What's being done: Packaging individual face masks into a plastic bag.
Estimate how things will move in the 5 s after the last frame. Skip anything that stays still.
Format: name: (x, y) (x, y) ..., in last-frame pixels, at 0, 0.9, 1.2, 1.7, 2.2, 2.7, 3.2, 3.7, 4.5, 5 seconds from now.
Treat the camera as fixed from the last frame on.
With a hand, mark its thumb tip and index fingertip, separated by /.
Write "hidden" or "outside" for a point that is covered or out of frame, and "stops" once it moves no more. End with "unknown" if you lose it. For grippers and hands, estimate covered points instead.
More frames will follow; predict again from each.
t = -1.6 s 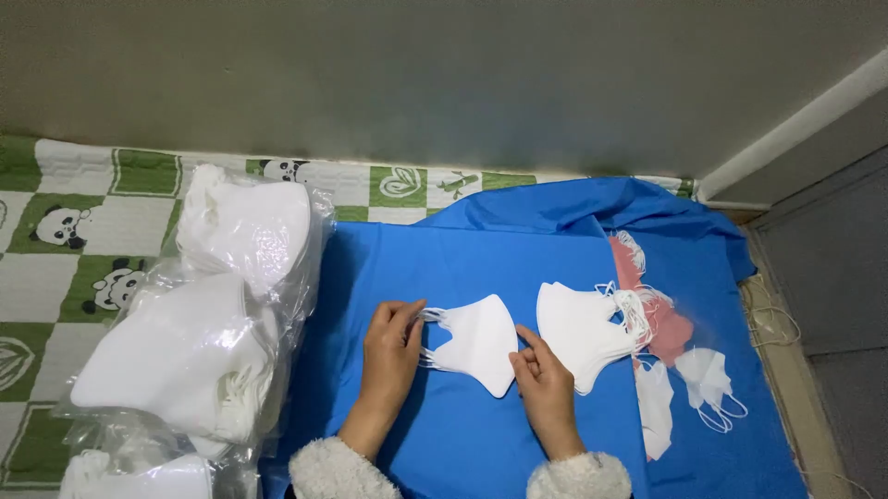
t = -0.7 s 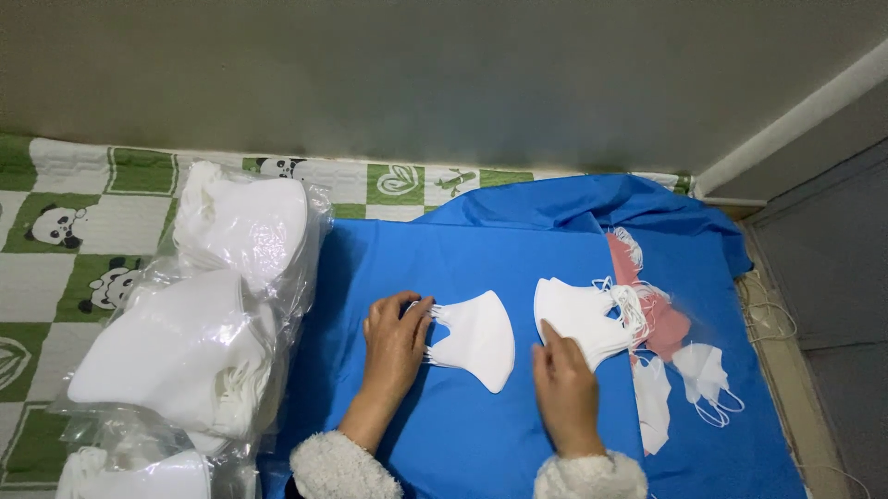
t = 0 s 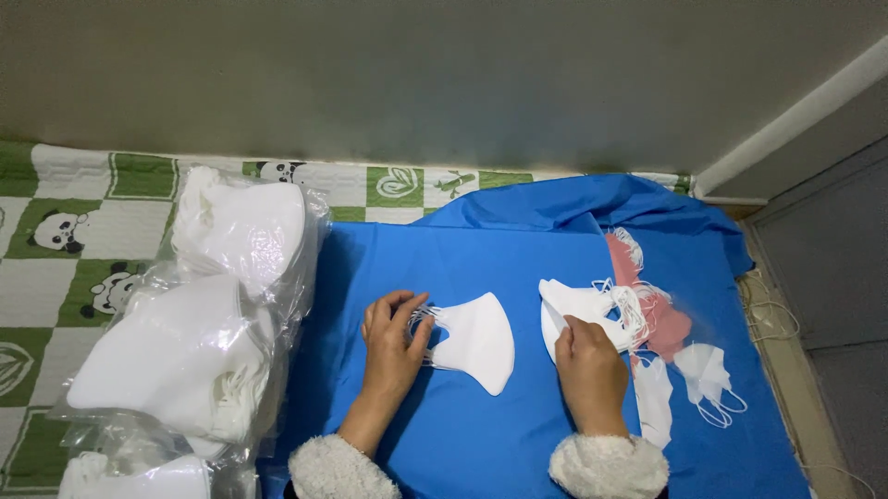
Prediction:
white face mask: (574, 310) (486, 338) (481, 339) (478, 340) (476, 341) (476, 341) (476, 341) hidden hidden hidden
white face mask: hidden (581, 322) (581, 322) (581, 322) (581, 322) (578, 311) (540, 336) (482, 342) (479, 342) (474, 347)
left hand: (433, 322)/(427, 298) (420, 322)/(422, 300) (416, 324)/(422, 305) (416, 327)/(423, 303) (423, 328)/(425, 306) (426, 329)/(438, 304) (438, 345)/(440, 284) (424, 323)/(427, 305) (439, 330)/(446, 311) (437, 327)/(443, 312)
right hand: (567, 333)/(569, 318) (517, 354)/(524, 323) (511, 359)/(515, 326) (507, 358)/(509, 330) (541, 345)/(562, 316) (556, 341)/(566, 317) (588, 369)/(586, 352) (513, 363)/(521, 329) (509, 363)/(515, 332) (492, 379)/(519, 340)

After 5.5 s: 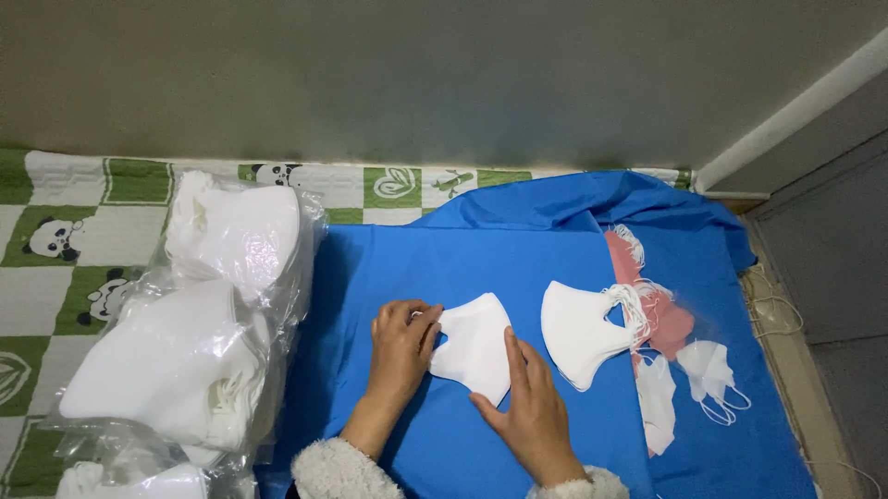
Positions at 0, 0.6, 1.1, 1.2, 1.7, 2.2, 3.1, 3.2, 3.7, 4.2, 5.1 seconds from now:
white face mask: (581, 330) (581, 330) (581, 330) (581, 330) (581, 330) (580, 315) (577, 311) (545, 325) (485, 334) stops
left hand: (438, 328)/(441, 312) (456, 381)/(457, 311) (462, 377)/(461, 316) (462, 376)/(462, 316) (437, 324)/(421, 295) (426, 322)/(430, 303) (442, 333)/(438, 295) (456, 356)/(438, 283) (424, 322)/(423, 295) (423, 319)/(426, 302) (426, 319)/(415, 290)
right hand: (472, 397)/(510, 329) (477, 389)/(505, 326) (475, 383)/(508, 324) (476, 382)/(504, 324) (539, 344)/(564, 312) (570, 342)/(570, 336) (573, 344)/(576, 334) (573, 366)/(573, 353) (527, 348)/(530, 326) (510, 351)/(514, 323) (545, 343)/(567, 313)

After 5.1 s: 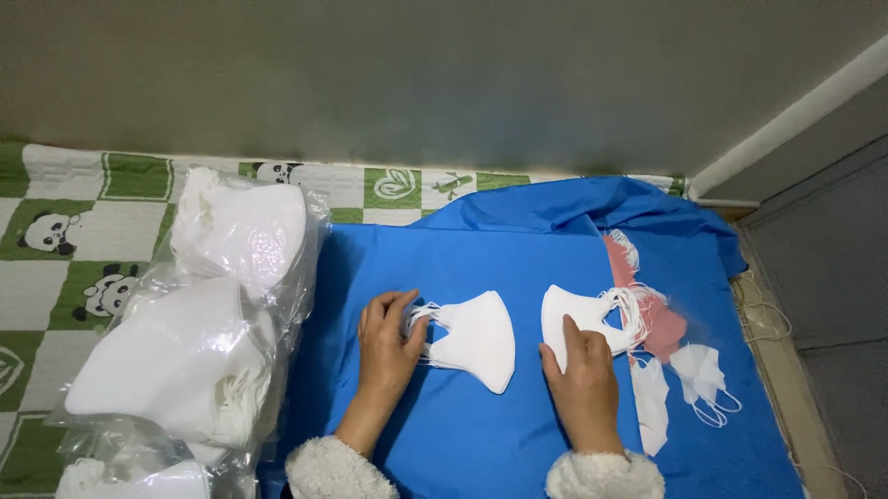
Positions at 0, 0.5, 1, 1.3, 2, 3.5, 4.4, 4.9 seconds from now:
white face mask: (579, 322) (577, 319) (548, 334) (491, 341) (480, 340) (480, 340) hidden hidden
white face mask: hidden hidden (580, 325) (580, 325) (580, 325) (580, 321) (482, 341) (479, 342)
left hand: (426, 323)/(416, 295) (425, 324)/(418, 298) (444, 350)/(427, 283) (441, 339)/(437, 299) (424, 322)/(419, 303) (429, 319)/(415, 293) (423, 325)/(423, 305) (423, 332)/(426, 308)
right hand: (544, 349)/(566, 319) (549, 349)/(566, 322) (586, 372)/(587, 362) (531, 360)/(528, 341) (509, 354)/(515, 328) (584, 347)/(584, 333) (515, 355)/(521, 327) (508, 360)/(514, 330)

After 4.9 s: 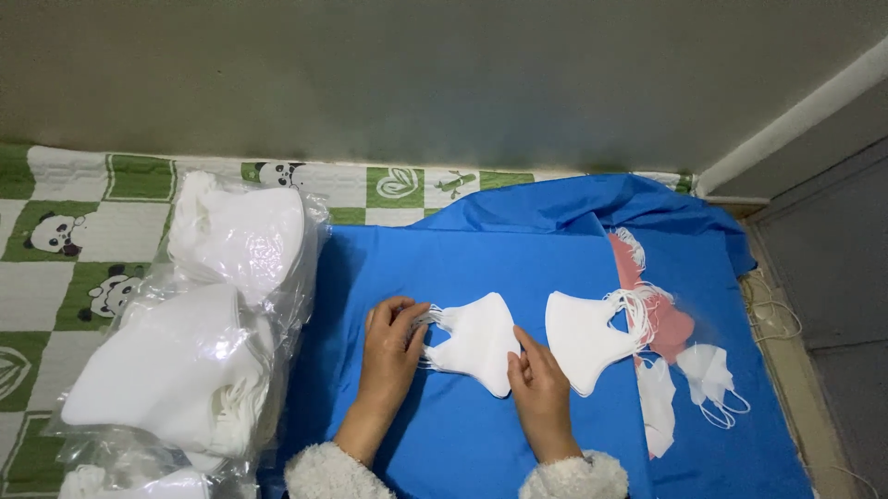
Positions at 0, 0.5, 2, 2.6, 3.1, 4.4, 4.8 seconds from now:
white face mask: (586, 337) (586, 337) (531, 366) (489, 341) (483, 342) (483, 340) hidden
white face mask: hidden hidden (585, 333) (585, 333) (585, 333) (599, 337) (503, 348)
left hand: (425, 331)/(428, 307) (428, 328)/(420, 297) (426, 363)/(436, 284) (424, 326)/(421, 297) (416, 331)/(427, 307) (435, 331)/(428, 295) (451, 352)/(438, 290)
right hand: (511, 360)/(516, 330) (534, 361)/(543, 331) (578, 377)/(573, 362) (526, 356)/(527, 335) (513, 361)/(522, 332) (615, 365)/(620, 356) (544, 370)/(539, 355)

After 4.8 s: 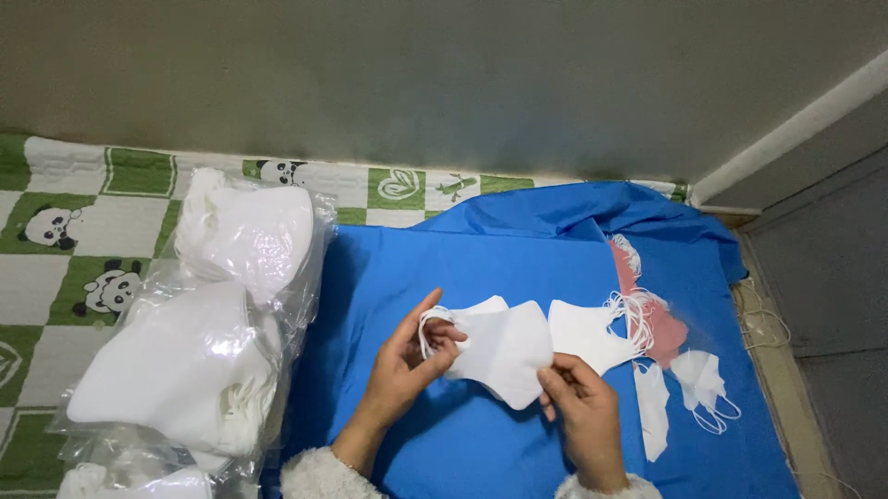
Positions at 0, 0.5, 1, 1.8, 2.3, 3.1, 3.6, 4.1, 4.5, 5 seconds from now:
white face mask: (505, 352) (489, 348) (485, 346) (488, 347) (488, 347) hidden hidden hidden hidden hidden
white face mask: (590, 335) (590, 335) (590, 335) (590, 335) (583, 331) (497, 346) (489, 345) stops
left hand: (454, 355)/(441, 293) (432, 328)/(430, 309) (420, 335)/(423, 300) (432, 332)/(421, 301) (433, 329)/(422, 300) (430, 329)/(428, 298) (430, 325)/(430, 307) (433, 327)/(421, 302) (437, 326)/(417, 298) (441, 328)/(428, 294)
right hand: (544, 374)/(539, 359) (518, 363)/(529, 331) (511, 368)/(505, 340) (554, 357)/(571, 335) (578, 357)/(581, 346) (536, 355)/(533, 339) (522, 355)/(532, 327) (533, 357)/(540, 334) (556, 358)/(574, 334) (603, 356)/(604, 346)

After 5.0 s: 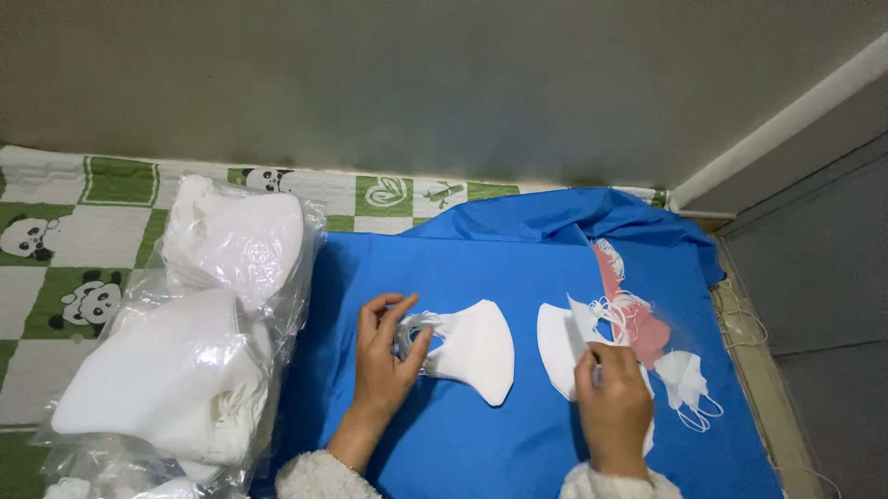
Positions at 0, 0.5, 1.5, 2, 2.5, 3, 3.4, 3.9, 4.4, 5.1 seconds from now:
white face mask: (586, 335) (496, 353) (475, 349) (475, 348) (478, 350) (478, 350) (478, 350) hidden hidden hidden
white face mask: (558, 347) (558, 347) (558, 347) (558, 347) (558, 347) (570, 326) (517, 359) (484, 347) stops
left hand: (431, 333)/(418, 299) (438, 349)/(428, 301) (419, 337)/(429, 312) (415, 341)/(430, 314) (427, 333)/(423, 304) (428, 334)/(425, 305) (422, 366)/(426, 289) (428, 330)/(428, 308) stops
right hand: (590, 358)/(591, 348) (535, 367)/(530, 358) (503, 365)/(499, 340) (503, 366)/(496, 341) (543, 363)/(562, 332) (571, 350)/(574, 342) (568, 380)/(567, 366) (519, 359)/(524, 332) (510, 361)/(506, 338) (542, 359)/(560, 332)

